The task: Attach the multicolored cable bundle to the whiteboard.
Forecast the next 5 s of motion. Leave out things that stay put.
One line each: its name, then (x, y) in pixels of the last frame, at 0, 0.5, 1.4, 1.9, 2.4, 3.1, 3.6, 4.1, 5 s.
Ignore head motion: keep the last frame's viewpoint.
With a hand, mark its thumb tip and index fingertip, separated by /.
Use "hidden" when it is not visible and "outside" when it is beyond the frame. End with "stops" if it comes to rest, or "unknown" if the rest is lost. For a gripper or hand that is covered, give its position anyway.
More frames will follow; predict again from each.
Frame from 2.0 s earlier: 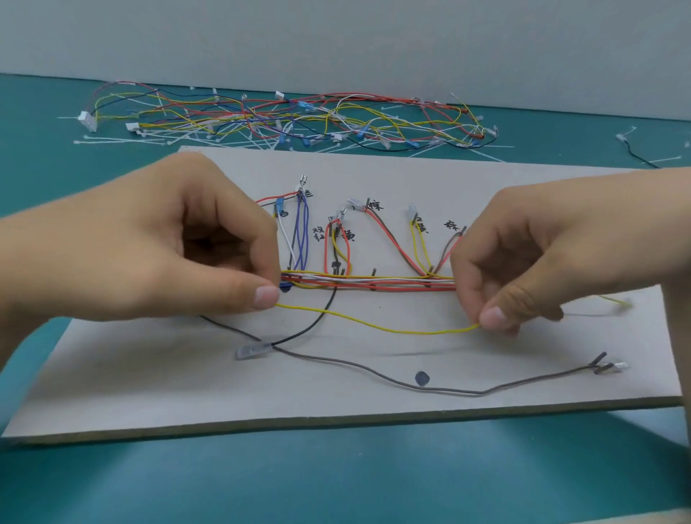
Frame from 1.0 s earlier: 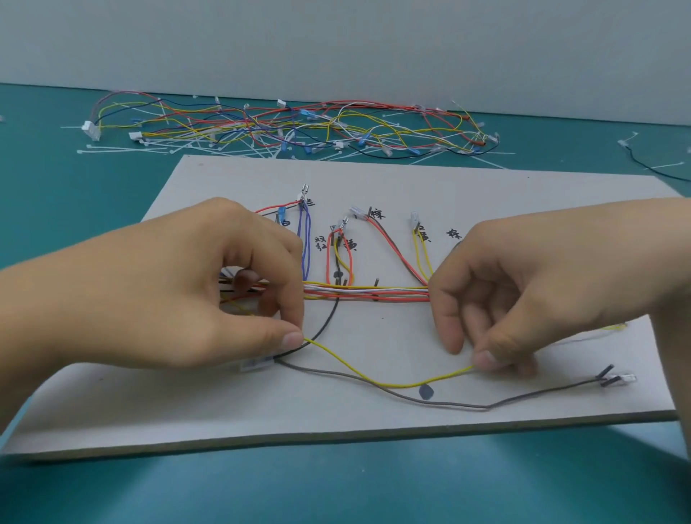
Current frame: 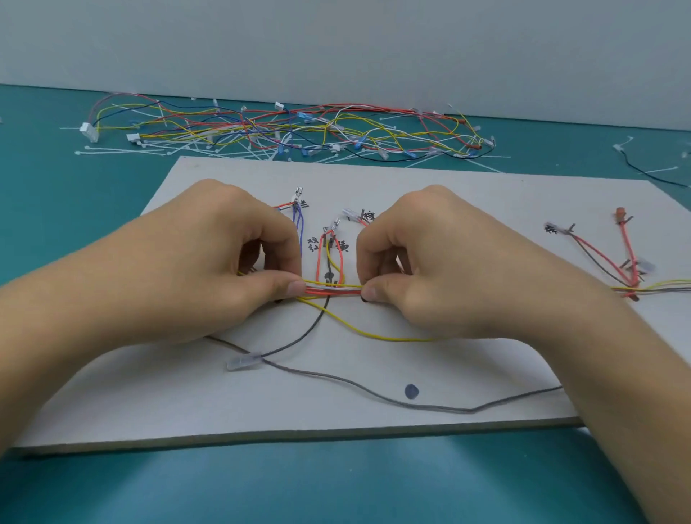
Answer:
long yellow wire: (378, 337) (378, 337) (311, 375) (291, 387) (295, 389) (292, 395) (268, 424) (345, 485) (345, 485)
left hand: (300, 285)/(287, 283) (276, 275)/(266, 248) (295, 332)/(284, 294) (291, 333)/(280, 282) (301, 322)/(285, 281) (295, 320)/(287, 279) (294, 301)/(280, 274) (251, 255)/(256, 238) (247, 277)/(252, 264)
right hand: (357, 285)/(372, 281) (405, 268)/(426, 282) (448, 326)/(443, 319) (432, 318)/(429, 319) (440, 321)/(423, 327) (429, 322)/(413, 331) (406, 315)/(393, 318) (396, 245)/(390, 247) (379, 262)/(381, 269)

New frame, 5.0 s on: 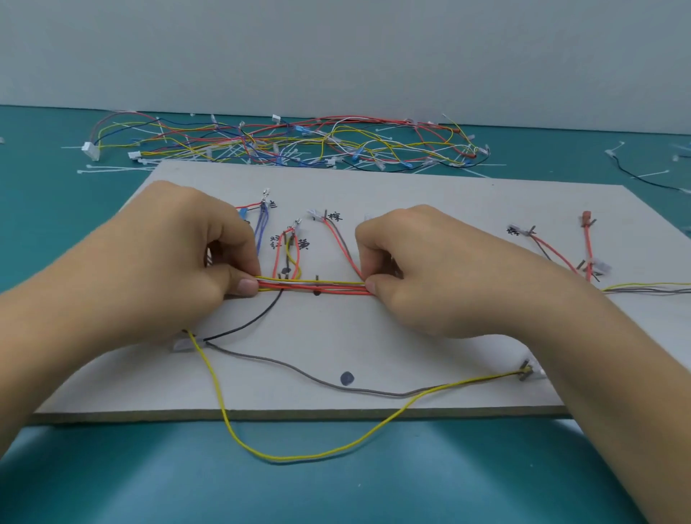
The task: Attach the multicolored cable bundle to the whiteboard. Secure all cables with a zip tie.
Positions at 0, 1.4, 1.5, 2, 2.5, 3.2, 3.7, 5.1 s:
white zip tie: hidden hidden hidden hidden hidden hidden (205, 168) (279, 197)
left hand: (251, 292)/(257, 280) (204, 230)/(231, 243) (204, 231)/(231, 244) (216, 242)/(217, 262) (225, 231)/(241, 240) (175, 202)/(191, 191) (184, 174)/(201, 168) (253, 192)/(259, 200)
right hand: (380, 274)/(384, 282) (399, 279)/(411, 295) (400, 278)/(412, 294) (416, 291)/(420, 303) (410, 298)/(411, 306) (402, 299)/(400, 309) (403, 298)/(404, 309) (365, 227)/(341, 217)

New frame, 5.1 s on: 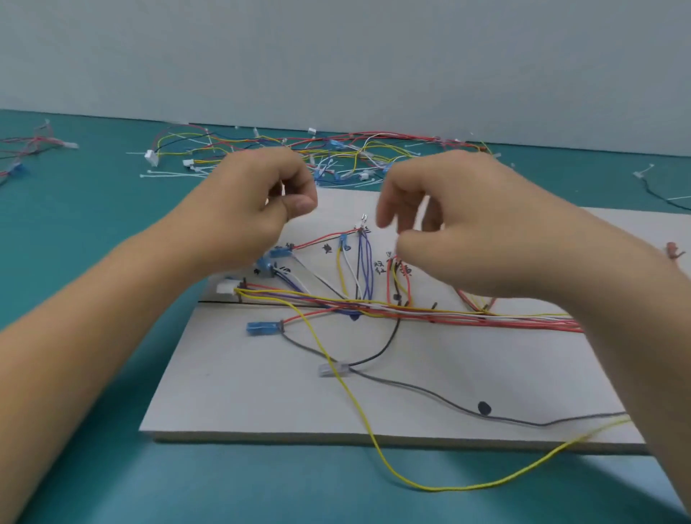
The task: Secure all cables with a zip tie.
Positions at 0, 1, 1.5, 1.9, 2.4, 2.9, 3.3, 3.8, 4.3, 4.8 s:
long yellow wire: (405, 481) (405, 481) (410, 465) (422, 446) (431, 440) (432, 436) (409, 461) stops
white zip tie: (321, 205) (367, 222) (349, 223) (350, 226) (353, 229) (358, 217) (350, 219) (356, 222) (351, 222) (361, 223)
left hand: (298, 200)/(304, 207) (289, 304)/(304, 284) (324, 314)/(320, 312) (344, 314)/(323, 303) (352, 309)/(337, 301) (354, 308)/(326, 277) (335, 211)/(342, 222) (353, 228)/(351, 247) (346, 229)/(346, 254) (310, 300)/(316, 280)
right hand: (402, 234)/(380, 225) (391, 231)/(367, 217) (381, 234)/(361, 226) (378, 235)/(362, 231) (378, 238)/(363, 237) (382, 236)/(373, 236) (375, 246)/(358, 234) (367, 207)/(366, 197) (355, 216)/(357, 224) (375, 207)/(373, 218)

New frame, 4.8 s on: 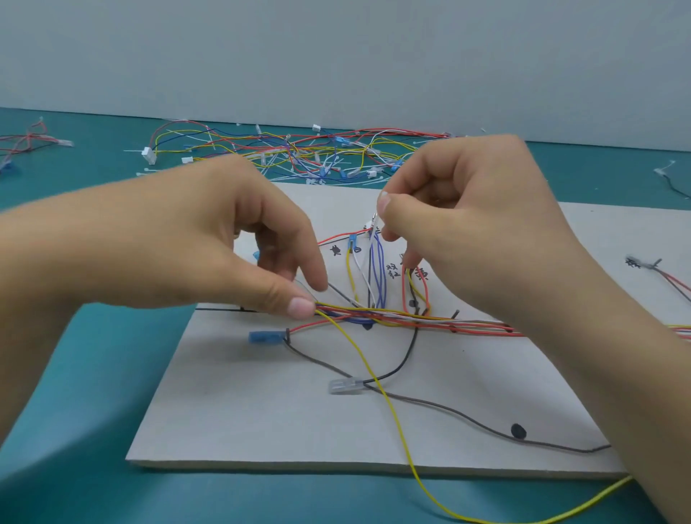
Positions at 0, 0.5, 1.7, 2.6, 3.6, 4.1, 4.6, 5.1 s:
long yellow wire: (438, 503) (449, 485) (461, 471) stops
white zip tie: (376, 221) (387, 226) (366, 263) (369, 270) (362, 281) (360, 288) (361, 290) (361, 297)
left hand: (320, 310)/(326, 286) (348, 314)/(335, 303) (361, 308)/(363, 293) (360, 310)/(361, 297) (350, 320)/(348, 319) (378, 348)/(364, 327) (336, 322)/(354, 331) (350, 293)/(362, 278)
right hand: (391, 204)/(389, 217) (402, 199)/(399, 211) (370, 237)/(374, 248) (370, 239)/(379, 241) (371, 269)/(360, 260) (368, 268)/(365, 262) (371, 269)/(366, 262) (372, 281)/(375, 280)

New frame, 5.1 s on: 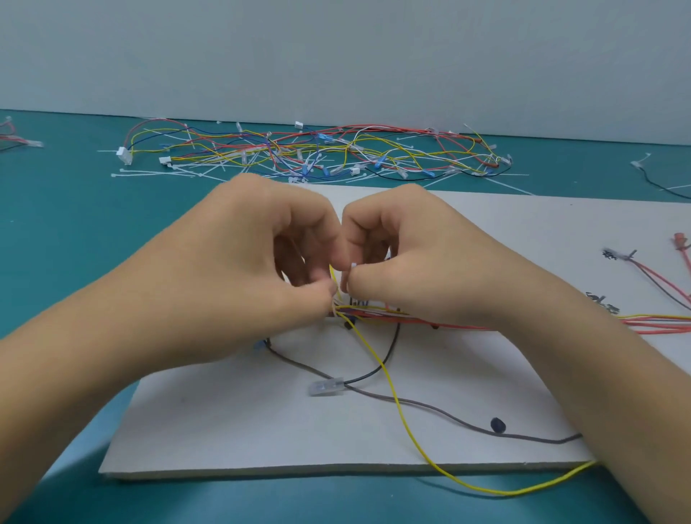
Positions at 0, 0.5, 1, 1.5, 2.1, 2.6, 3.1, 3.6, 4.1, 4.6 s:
left hand: (329, 294)/(340, 278) (341, 288)/(342, 262) (341, 299)/(332, 266) (340, 302)/(335, 258) (339, 300)/(332, 258) (338, 292)/(332, 251) (335, 297)/(330, 249) (323, 302)/(335, 257) (341, 304)/(339, 253) (335, 299)/(335, 266)
right hand: (353, 281)/(356, 279) (358, 295)/(363, 287) (361, 290)/(354, 280) (354, 293)/(354, 283) (361, 290)/(352, 290) (352, 284)/(346, 291) (349, 288)/(348, 292) (343, 291)/(344, 289) (347, 294)/(350, 292) (349, 289)/(353, 288)

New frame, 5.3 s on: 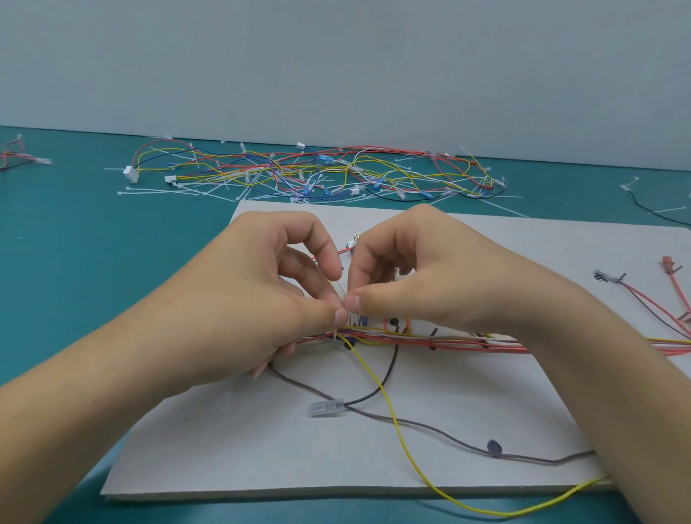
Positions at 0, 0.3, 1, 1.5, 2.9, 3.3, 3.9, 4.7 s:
left hand: (343, 316)/(334, 282) (344, 304)/(338, 281) (347, 309)/(337, 283) (346, 319)/(338, 291) (363, 321)/(355, 315) (363, 327)/(360, 319) (357, 321)/(350, 324) (228, 218)/(241, 226)
right hand: (351, 302)/(358, 307) (352, 293)/(354, 303) (351, 284)/(356, 293) (353, 275)/(358, 280) (355, 275)/(361, 285) (365, 266)/(373, 276) (369, 268)/(376, 278) (350, 273)/(359, 283)

